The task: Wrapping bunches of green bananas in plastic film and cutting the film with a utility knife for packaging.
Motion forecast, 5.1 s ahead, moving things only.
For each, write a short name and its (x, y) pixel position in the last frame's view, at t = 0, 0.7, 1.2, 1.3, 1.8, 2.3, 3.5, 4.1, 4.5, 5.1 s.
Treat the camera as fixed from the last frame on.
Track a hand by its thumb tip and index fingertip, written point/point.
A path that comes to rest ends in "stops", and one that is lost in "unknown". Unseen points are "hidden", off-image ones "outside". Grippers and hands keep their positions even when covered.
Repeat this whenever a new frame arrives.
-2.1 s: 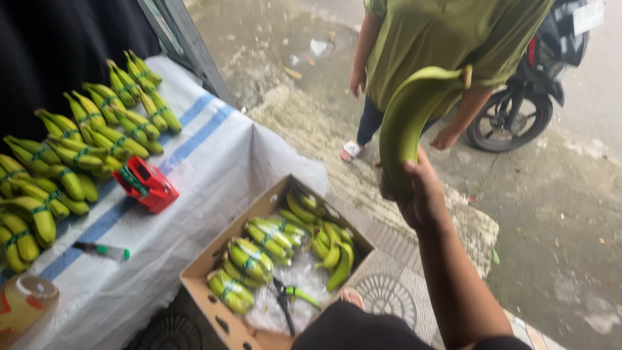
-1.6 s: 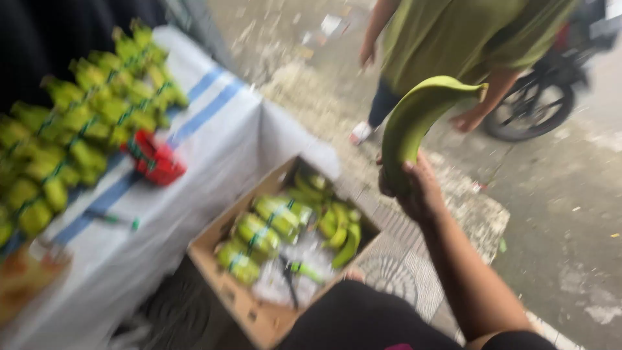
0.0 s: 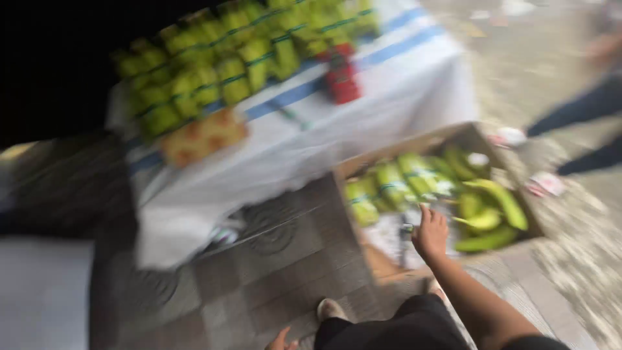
banded bunch of green bananas: (161, 109) (161, 109) (157, 95) (153, 96) (227, 66) (257, 106) (300, 84) (300, 84) (300, 84) (228, 73)
yellow roll of plastic film: (204, 137) (204, 137) (204, 137) (204, 137) (204, 137) (204, 137) (203, 138) (160, 92) (146, 96) (146, 96)
left hand: (300, 337)/(290, 320) (181, 205)/(175, 197) (178, 106)/(145, 105) (166, 108)/(136, 107) (166, 96)/(172, 103) (207, 133)/(207, 132) (194, 129)/(193, 134) (197, 121)/(204, 122) (207, 129)/(214, 127) (194, 117)/(203, 112)
right hand: (418, 229)/(422, 205) (307, 147)/(308, 127) (241, 89)/(237, 71) (229, 81)/(226, 68) (224, 77)/(229, 69) (253, 113)/(260, 111) (230, 123)/(229, 123) (153, 79)/(154, 75) (275, 85)/(291, 55) (241, 90)/(242, 72)

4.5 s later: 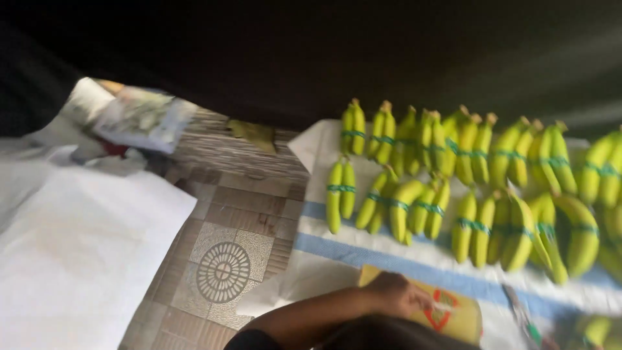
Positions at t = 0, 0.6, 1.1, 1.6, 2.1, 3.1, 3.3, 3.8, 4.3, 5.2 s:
banded bunch of green bananas: (598, 332) (497, 259) (412, 277) (419, 302) (414, 304) (418, 300) (418, 300) (418, 300) (421, 302) (412, 293)
left hand: (424, 312)/(432, 311) (437, 324)/(450, 321) (440, 311)/(452, 312) (403, 258)/(399, 269) (411, 258)/(406, 272) (406, 264)/(393, 266) (409, 277)/(388, 266) (400, 258)/(392, 267) (398, 268)/(388, 273) (391, 273)/(391, 271)
right hand: (548, 305)/(607, 286) (500, 290)/(508, 254) (435, 315)/(409, 281) (440, 285)/(428, 284) (432, 298)/(440, 299) (455, 271)/(459, 273) (462, 277)/(465, 274) (478, 296)/(481, 294) (469, 309)/(455, 294) (416, 328)/(414, 277)

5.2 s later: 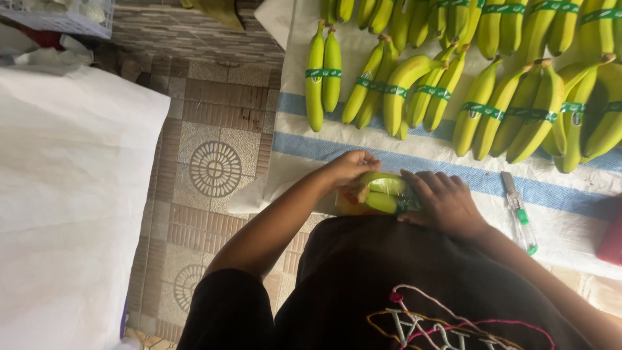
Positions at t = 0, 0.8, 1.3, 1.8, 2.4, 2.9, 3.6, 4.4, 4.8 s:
banded bunch of green bananas: (400, 194) (406, 187) (411, 216) (402, 214) (414, 212) (415, 209) (430, 195) (400, 193) (379, 179)
green and clear utility knife: (519, 212) (519, 212) (519, 212) (519, 212) (519, 212) (519, 212) (519, 212) (517, 205) (568, 229)
left hand: (379, 167)/(380, 164) (361, 194)/(360, 187) (344, 157)/(348, 165) (351, 161)/(353, 171) (332, 164)/(340, 166) (365, 157)/(367, 168) (349, 162)/(343, 133) (368, 189)/(376, 176) (348, 146)/(362, 157)
right hand: (401, 221)/(404, 172) (412, 215)/(410, 162) (416, 217)/(400, 204) (394, 238)/(383, 200) (428, 235)/(401, 214) (432, 222)/(400, 216) (410, 191)/(389, 172) (506, 220)/(515, 206) (512, 229)/(523, 227)

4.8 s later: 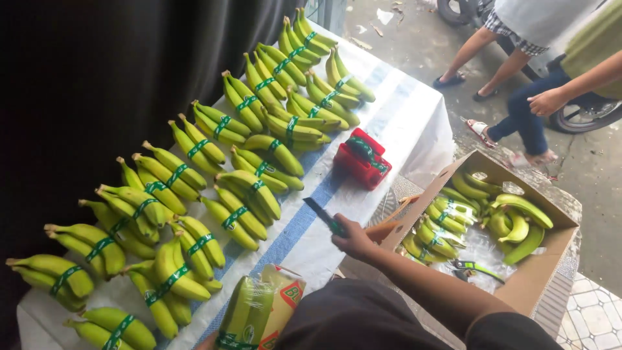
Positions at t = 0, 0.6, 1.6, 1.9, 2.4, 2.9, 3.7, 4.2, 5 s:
banded bunch of green bananas: (245, 326) (221, 312) (211, 310) (199, 313) (165, 309) (151, 305) (216, 279) (216, 275) (213, 297)
green and clear utility knife: (328, 220) (305, 286) (238, 314) (261, 305) outside (309, 259) outside stops
left hand: (202, 339)/(226, 324) (212, 322)/(224, 304) (205, 325)/(217, 304) (194, 325)/(206, 309) (161, 319)/(173, 308) (131, 319)/(161, 299) (189, 298)/(200, 260) (186, 281)/(209, 254) (222, 318)/(179, 273)
right hand: (332, 237)/(333, 230) (339, 267)/(325, 253) (302, 272)/(294, 270) (312, 263)/(306, 258) outside (345, 233)/(335, 233) (216, 230)/(210, 240) (208, 238)/(206, 226) (234, 312)/(215, 276)

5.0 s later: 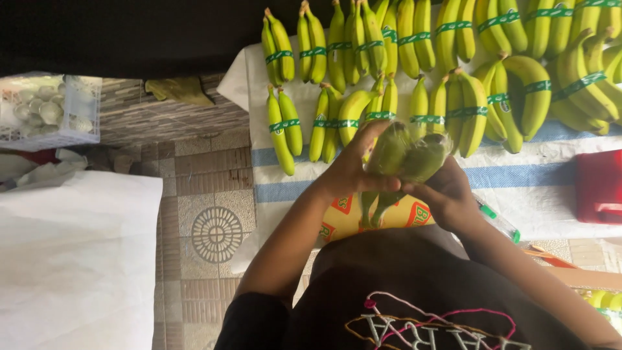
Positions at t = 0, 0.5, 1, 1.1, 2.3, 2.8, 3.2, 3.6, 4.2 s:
banded bunch of green bananas: (400, 165) (397, 154) (400, 164) (402, 164) (390, 138) (425, 138) (407, 191) (397, 197) (398, 202)
left hand: (402, 187)/(397, 122) (395, 180)/(395, 152) (392, 184)/(403, 144) (391, 186)/(404, 145) (391, 113)/(409, 120) (419, 188)/(385, 149) (395, 204)/(418, 118) (426, 181)/(414, 149) (430, 187)/(412, 162)
right hand: (399, 190)/(411, 151) (456, 157)/(456, 115) (462, 125)/(460, 132) (469, 123)/(465, 128) (446, 148)/(444, 87) (432, 170)/(433, 146) (446, 188)/(406, 158) (434, 151)/(437, 130) (445, 140)/(439, 148)

